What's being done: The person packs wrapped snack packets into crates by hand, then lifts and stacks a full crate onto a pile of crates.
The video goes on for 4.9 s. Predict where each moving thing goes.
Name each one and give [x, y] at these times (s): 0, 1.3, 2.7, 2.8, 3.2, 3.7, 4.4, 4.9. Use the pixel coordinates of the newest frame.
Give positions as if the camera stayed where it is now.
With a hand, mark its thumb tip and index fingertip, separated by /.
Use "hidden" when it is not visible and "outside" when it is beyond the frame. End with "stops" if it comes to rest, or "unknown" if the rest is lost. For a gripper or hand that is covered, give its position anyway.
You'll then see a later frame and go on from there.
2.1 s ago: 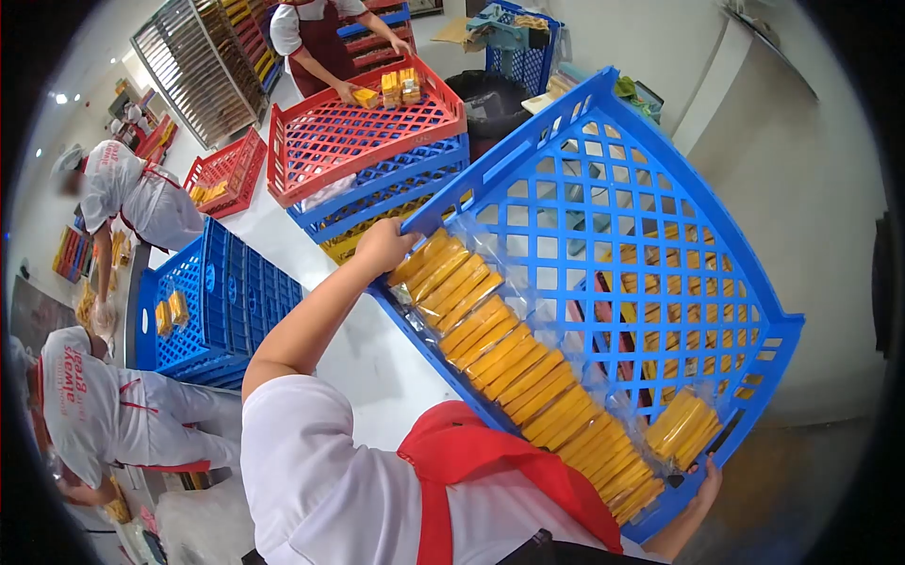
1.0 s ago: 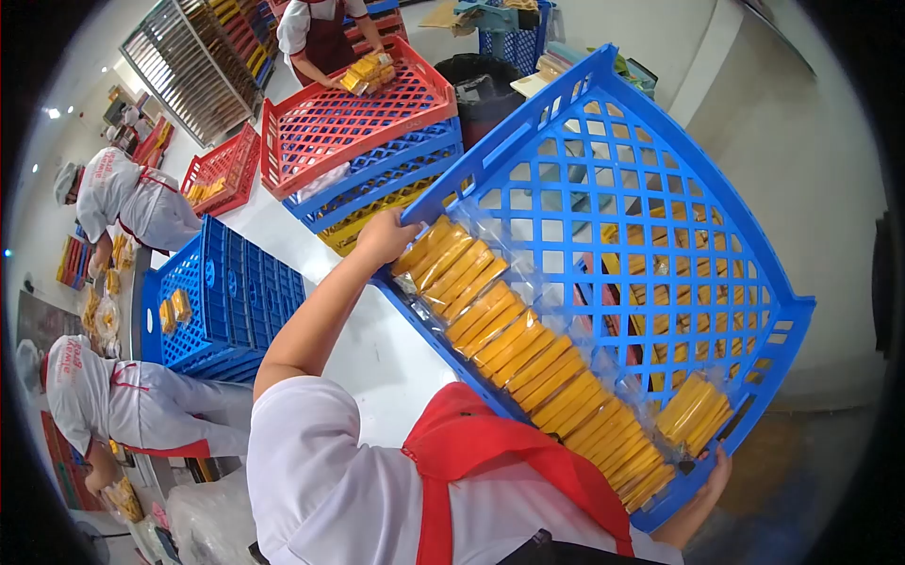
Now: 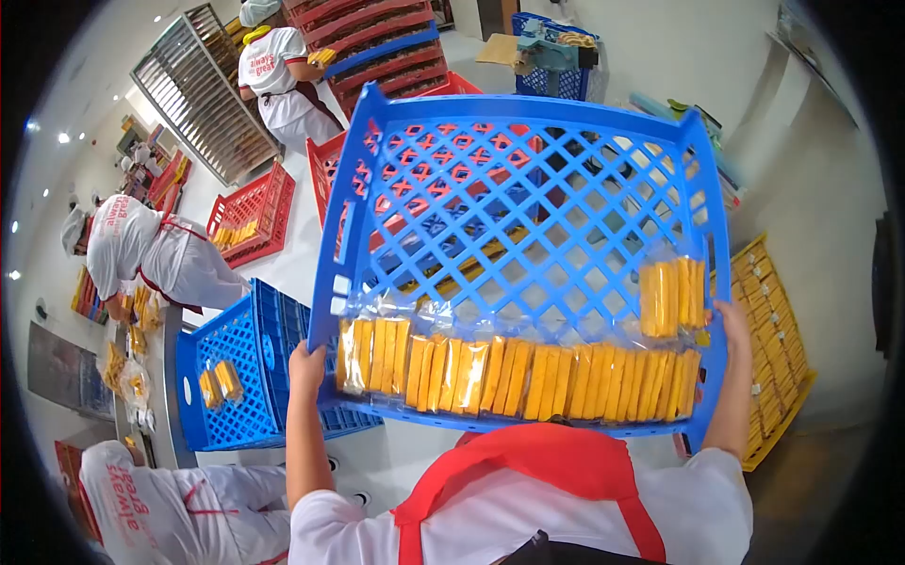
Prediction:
blue crate partly filled with snack packets: [520, 257] [409, 186] [414, 188] [412, 180] [409, 178] [428, 157] stops
left hand: [320, 346]/[317, 346] [292, 235]/[290, 244] [286, 224]/[291, 243] [284, 227]/[290, 248] [290, 222]/[287, 239] [323, 166]/[318, 162] [766, 328]/[759, 326] [801, 327]/[803, 319]
right hand: [716, 303]/[714, 297] [508, 106]/[507, 108] [510, 104]/[515, 107] [509, 98]/[517, 96] [610, 202]/[610, 206] [633, 442]/[630, 449] outside [722, 524]/[718, 528]

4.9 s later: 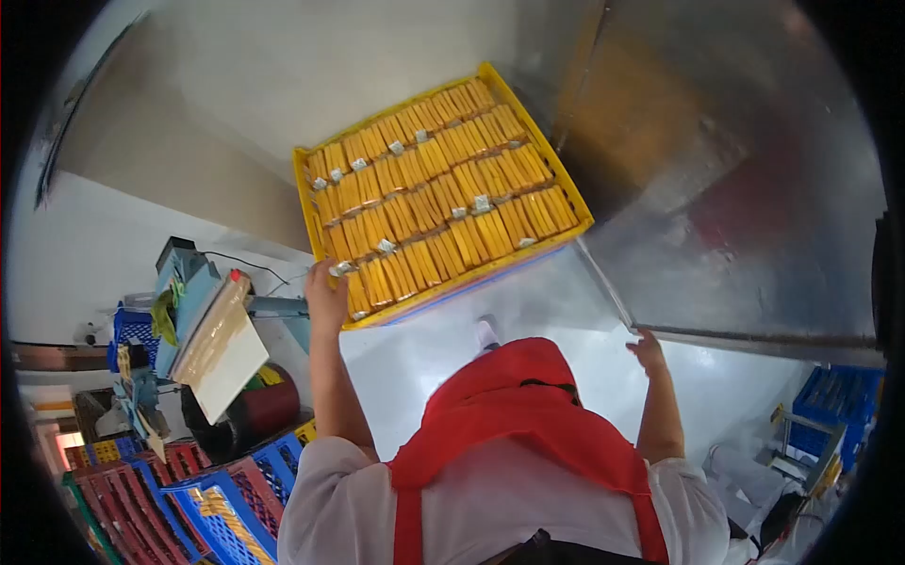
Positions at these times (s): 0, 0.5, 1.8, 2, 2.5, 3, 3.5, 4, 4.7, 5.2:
yellow crate full of snack packets: [438, 195] [426, 188] [425, 207] [422, 202] [418, 213] [418, 211] [383, 247] [376, 255] stops
left hand: [343, 275]/[332, 264] [321, 278]/[322, 282] [311, 251]/[308, 264] [313, 253]/[309, 269] [319, 261]/[318, 271] [331, 276]/[326, 285] [339, 378]/[340, 384] [360, 389]/[364, 400] [356, 386]/[357, 395] [352, 384]/[352, 393]
right hand: [626, 344]/[632, 340] [562, 166]/[570, 166] [527, 123]/[530, 128] [516, 114]/[521, 118] [528, 129]/[529, 130] [534, 134]/[532, 134] [467, 127]/[466, 127] [432, 119]/[429, 120] [451, 120]/[450, 121] [459, 124]/[457, 124]

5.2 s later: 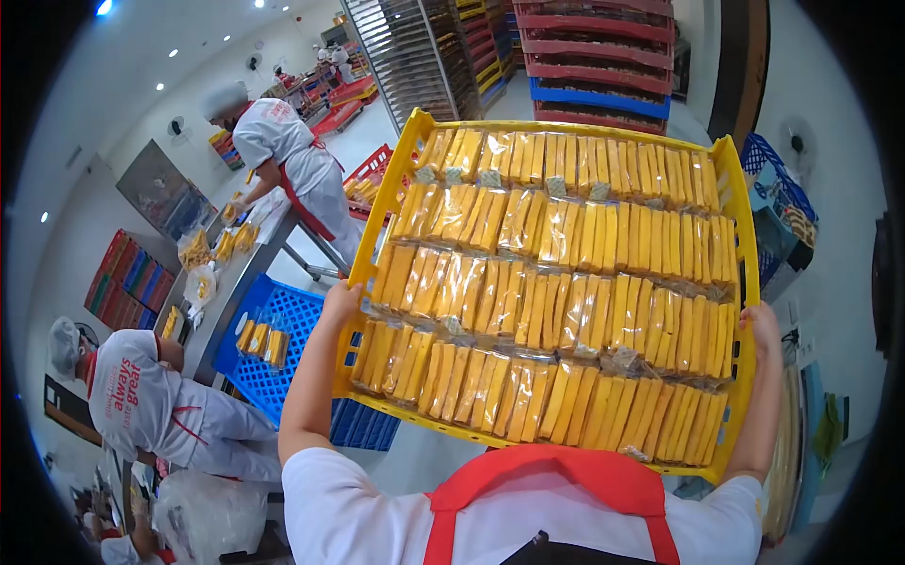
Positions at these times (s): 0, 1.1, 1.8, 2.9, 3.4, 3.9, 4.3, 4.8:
yellow crate full of snack packets: [549, 282] [581, 290] [571, 291] [579, 303] [571, 303] [563, 313] [567, 314] [469, 386]
left hand: [361, 283]/[356, 287] [361, 281]/[362, 283] [366, 276]/[364, 283] [363, 282]/[361, 286] [368, 277]/[362, 282] [364, 272]/[359, 276] [368, 282]/[356, 273] [319, 371]/[331, 364]
right hand: [749, 310]/[747, 308] [753, 295]/[752, 306] [749, 291]/[748, 297] [750, 292]/[747, 300] [749, 293]/[747, 308] [750, 291]/[749, 304] [750, 284]/[751, 283] [678, 408]/[698, 378]

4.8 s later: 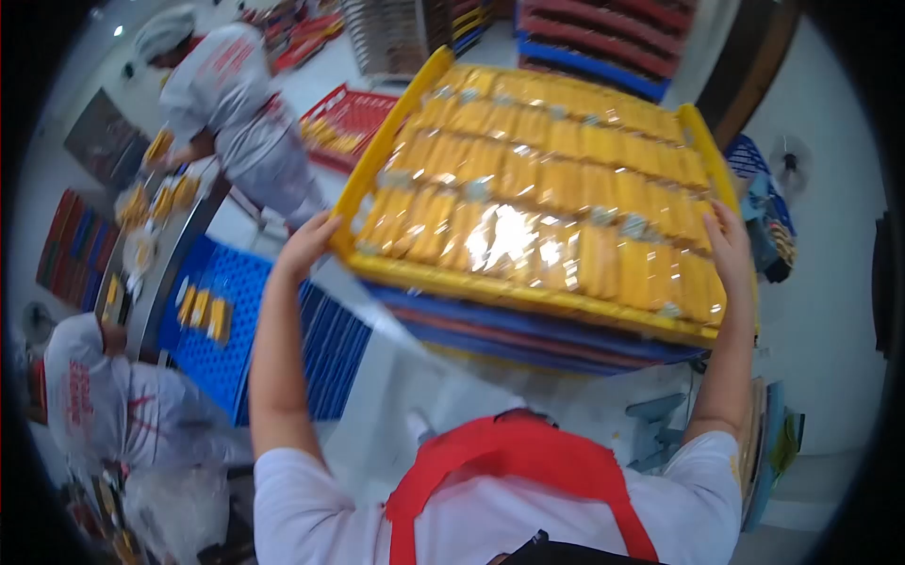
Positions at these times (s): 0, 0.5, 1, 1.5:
yellow crate full of snack packets: [540, 195] [476, 201] [493, 181] [493, 195]
left hand: [339, 217]/[347, 219] [339, 216]/[347, 199] [335, 215]/[346, 199] [312, 235]/[324, 225]
right hand: [707, 217]/[713, 203] [632, 274]/[659, 287] [627, 278]/[654, 284] [593, 271]/[620, 273]

